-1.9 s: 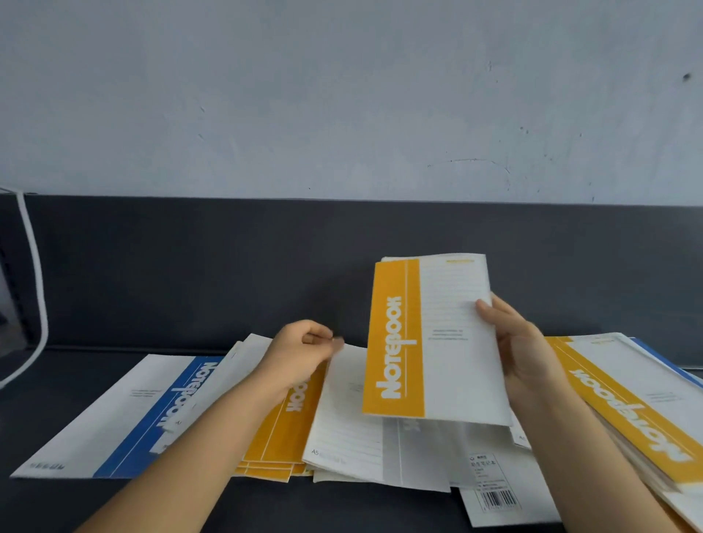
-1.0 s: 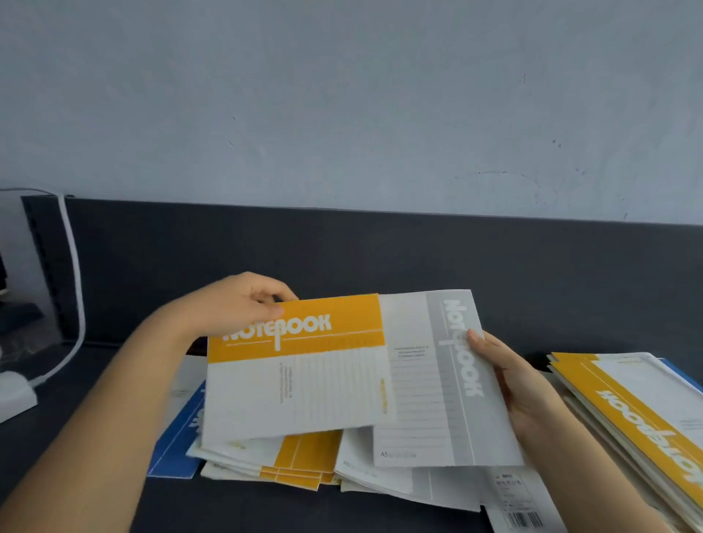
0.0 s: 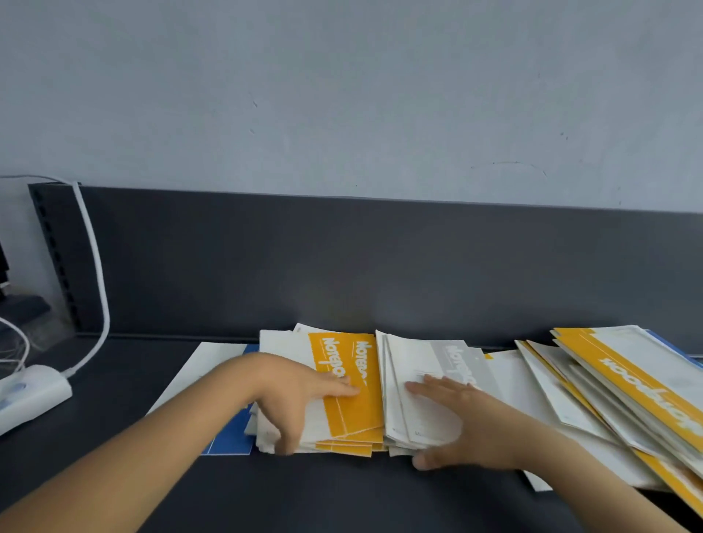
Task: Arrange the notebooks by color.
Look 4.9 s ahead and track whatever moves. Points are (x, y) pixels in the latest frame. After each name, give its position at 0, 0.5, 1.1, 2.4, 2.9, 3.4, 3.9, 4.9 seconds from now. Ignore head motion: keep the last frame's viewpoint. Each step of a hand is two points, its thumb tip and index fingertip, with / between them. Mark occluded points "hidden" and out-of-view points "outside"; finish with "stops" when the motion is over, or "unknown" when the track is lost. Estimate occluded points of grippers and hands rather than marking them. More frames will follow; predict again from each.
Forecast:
yellow and white notebook: (316, 385) (324, 383) (324, 401) stops
gray and white notebook: (439, 387) (439, 385) (442, 418) stops
yellow and white notebook: (637, 374) (637, 374) (666, 387) (588, 346) (382, 335) (350, 323) (319, 354) (354, 325)
gray and white notebook: hidden hidden hidden (624, 420) (411, 410) (381, 393) (408, 350) (423, 366)
left hand: (291, 449)/(362, 386) (339, 411)/(373, 378) (651, 389)/(584, 348) (597, 340)/(572, 325) (358, 321)/(347, 314) (319, 365)/(320, 305) (272, 348)/(299, 330) (293, 314)/(301, 309)
right hand: (411, 464)/(403, 375) (390, 463)/(396, 368) (688, 400)/(694, 357) (644, 345)/(623, 326) (427, 334)/(421, 331) (389, 304)/(381, 310) (410, 299)/(394, 315) (414, 304)/(400, 315)

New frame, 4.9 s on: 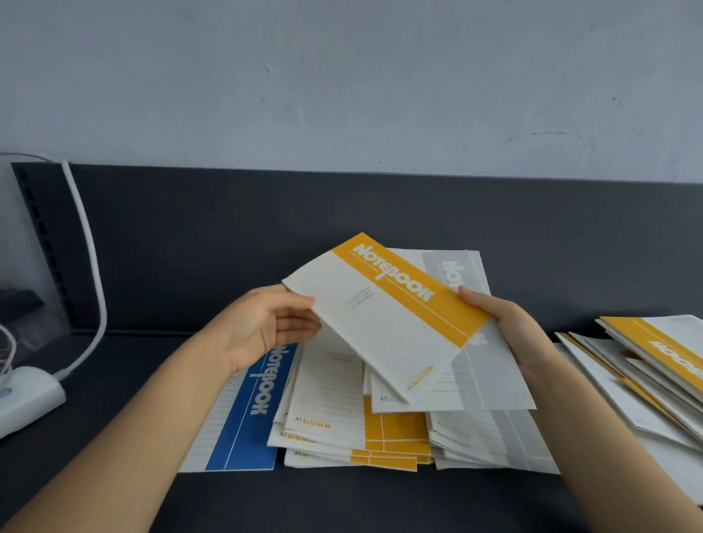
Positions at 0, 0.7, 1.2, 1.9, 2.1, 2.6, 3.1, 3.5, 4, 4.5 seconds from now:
yellow and white notebook: (384, 316) (346, 390) (329, 379) stops
gray and white notebook: (467, 363) (435, 338) (407, 343) (486, 388) (479, 406) (479, 406) hidden hidden hidden hidden
gray and white notebook: hidden (403, 258) (461, 280) (677, 281) (555, 333) (494, 384) (531, 405) stops
yellow and white notebook: (665, 352) (665, 352) (665, 352) (665, 352) (665, 352) (665, 352) (665, 352) (688, 370) (675, 368) (686, 355)
left hand: (317, 304)/(325, 299) (319, 325)/(309, 299) (350, 317)/(348, 307) (446, 340)/(437, 312) (437, 355)/(424, 310) (454, 350)/(431, 333) (699, 357)/(634, 324) outside/(631, 325) outside/(635, 316) outside/(631, 311)
right hand: (456, 292)/(438, 305) (457, 306)/(440, 304) (449, 291)/(438, 303) (699, 256)/(694, 267) (570, 327)/(561, 321) (501, 355)/(495, 339) outside outside outside outside

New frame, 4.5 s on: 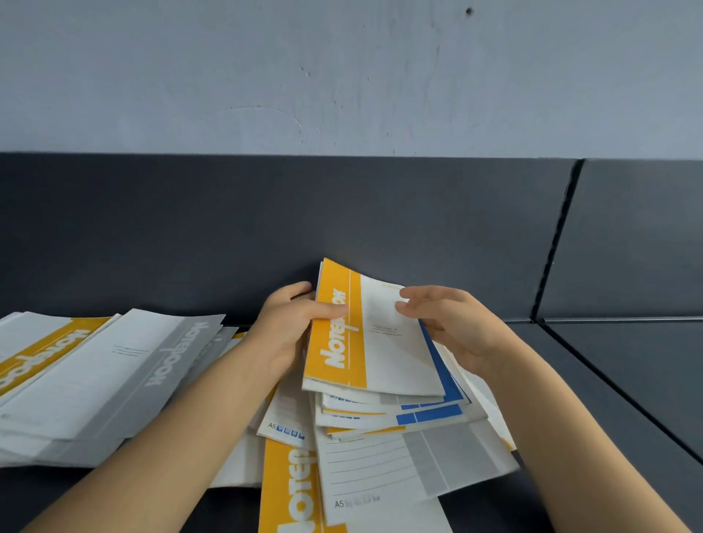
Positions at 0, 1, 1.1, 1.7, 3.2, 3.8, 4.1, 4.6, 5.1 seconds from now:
yellow and white notebook: (371, 333) (210, 289) (150, 291) outside outside outside outside outside outside
gray and white notebook: (351, 393) (193, 364) (137, 363) outside (45, 407) (73, 397) (75, 387) (131, 367) (147, 375)
blue and white notebook: (442, 379) (260, 361) (200, 360) (43, 385) (103, 398) (133, 400) (133, 412) (129, 442) (143, 451)
yellow and white notebook: hidden hidden hidden hidden hidden (11, 458) (6, 457) (65, 475) (82, 480)
blue and white notebook: hidden (233, 387) (171, 384) outside (39, 469) (58, 470) (55, 468) (127, 460) (143, 466)
yellow and white notebook: hidden hidden hidden hidden (79, 306) (96, 305) (102, 301) (112, 287) (127, 299)
left hand: (353, 314)/(327, 291) (194, 276)/(209, 281) (136, 269)/(160, 282) outside/(8, 287) outside outside outside outside outside
right hand: (396, 301)/(393, 293) (247, 285)/(237, 271) (191, 286)/(184, 272) (46, 283)/(80, 288) (65, 335)/(112, 320) (88, 364)/(125, 325) (106, 357)/(113, 341) (119, 334)/(157, 321) (164, 340)/(158, 330)

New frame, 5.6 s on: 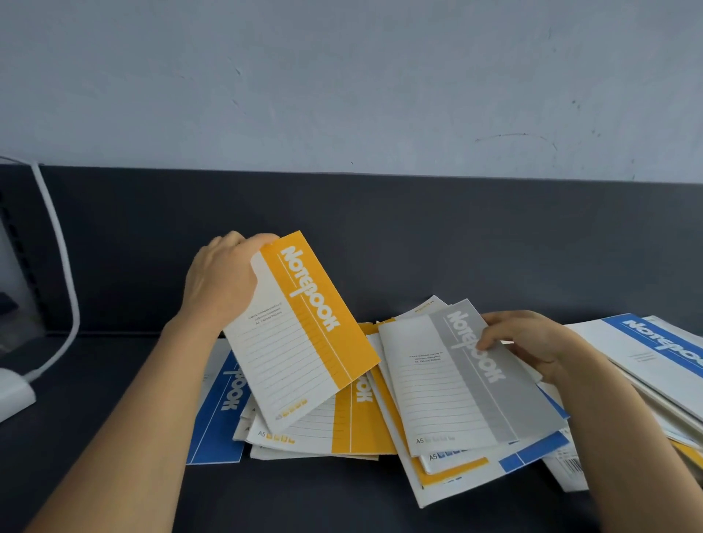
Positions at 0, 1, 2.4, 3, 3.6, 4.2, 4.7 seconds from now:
yellow and white notebook: (297, 330) (301, 400) stops
gray and white notebook: (464, 377) (465, 318) (464, 334) (480, 367) (500, 413) stops
blue and white notebook: (472, 451) (436, 383) (367, 338) (338, 299) (411, 322) (418, 321) (424, 312)
yellow and white notebook: (437, 473) (392, 354) (302, 348) (265, 336) (341, 333) (341, 329) (352, 342)
blue and white notebook: (505, 464) (476, 408) hidden hidden hidden (330, 366) (342, 374)
yellow and white notebook: (420, 308) (448, 234) (368, 256) (341, 240) (387, 217) (397, 207) (384, 209)
left hand: (243, 253)/(270, 228) (390, 330)/(389, 330) (335, 288)/(348, 292) (310, 264)/(312, 283) (335, 277)/(345, 266) (346, 293)/(342, 250) (358, 314)/(367, 277)
right hand: (477, 348)/(464, 337) (490, 294)/(474, 283) (479, 290)/(467, 304) (485, 317)/(488, 312) (431, 294)/(423, 280) (449, 295)/(435, 274) (453, 282)/(443, 272)

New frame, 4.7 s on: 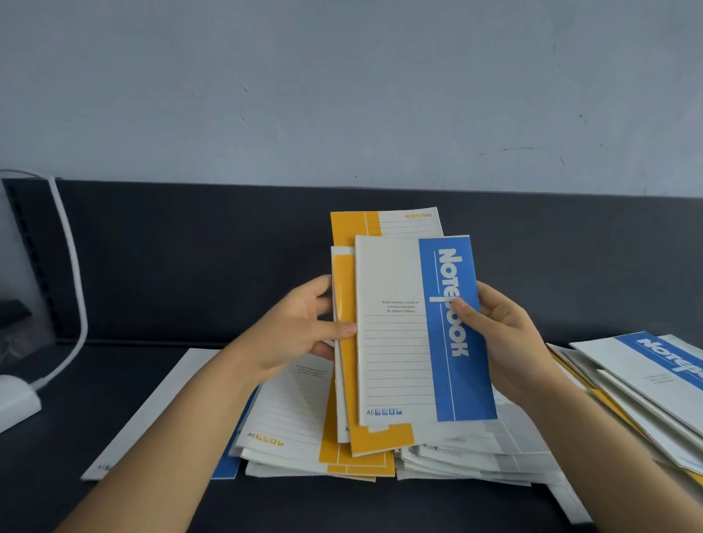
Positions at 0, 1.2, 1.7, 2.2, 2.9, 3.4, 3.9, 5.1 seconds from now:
blue and white notebook: (423, 330) (243, 346) (204, 391) (181, 417) (157, 412) stops
yellow and white notebook: (351, 357) (411, 379) (410, 382) (406, 396) (407, 359) (407, 360) (401, 386) (314, 408)
blue and white notebook: (341, 390) (330, 395) (331, 394) (327, 415) (332, 368) (328, 367) (443, 315) (492, 367)
yellow and white notebook: (384, 224) (390, 278) (385, 281) (369, 293) (397, 241) (392, 249) (381, 279) (395, 296)
left hand: (357, 330)/(367, 292) (216, 320)/(224, 305) (159, 392)/(176, 359) (189, 366)/(175, 342) (350, 306)/(354, 301) (336, 326)/(336, 321) (357, 353)/(339, 353) (328, 476)/(368, 376)
right hand: (455, 298)/(445, 287) (434, 329)/(427, 309) (432, 331)/(422, 311) (420, 343)/(407, 322) (441, 310)/(427, 290) (440, 311)/(426, 297) (418, 328)/(417, 312) (487, 308)/(485, 326)

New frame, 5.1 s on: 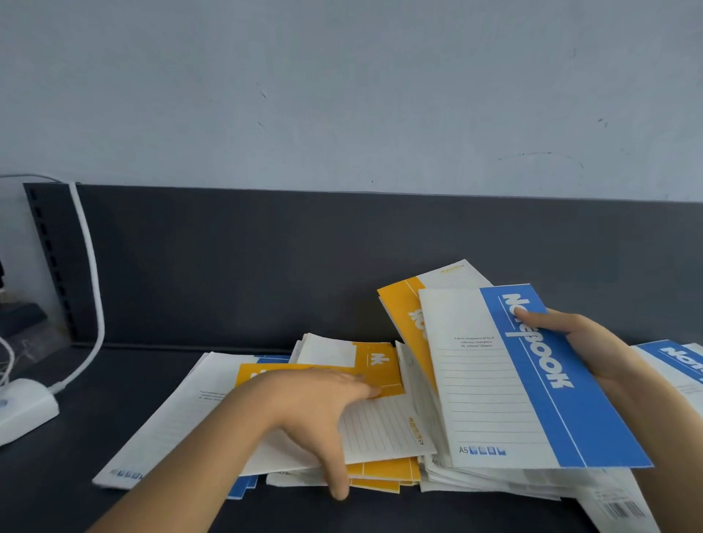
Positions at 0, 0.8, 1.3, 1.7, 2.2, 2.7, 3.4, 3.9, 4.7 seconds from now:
yellow and white notebook: (335, 415) (329, 368) (338, 418) (341, 401) (320, 419) (320, 419) (320, 419) hidden hidden
blue and white notebook: (516, 376) (514, 366) (506, 374) (506, 375) (475, 403) (485, 405) (503, 377) (491, 393) (443, 389)
yellow and white notebook: (415, 302) (418, 289) (404, 298) (405, 295) (375, 345) (315, 427) (323, 361) (350, 402) (328, 424)
left hand: (352, 486)/(388, 383) (295, 347)/(313, 357) (317, 383)/(337, 381) (371, 456)/(367, 357) (342, 333)/(348, 315) (381, 420)/(360, 350) (282, 332)/(307, 350) (307, 353)/(333, 345) (401, 340)/(388, 317)
right hand: (511, 315)/(509, 333) (516, 306)/(513, 327) (503, 314)/(497, 332) (504, 315)/(497, 337) (472, 331)/(464, 339) (478, 337)/(477, 346) (510, 318)/(509, 327) (489, 328)/(490, 340) (462, 331)/(446, 342)

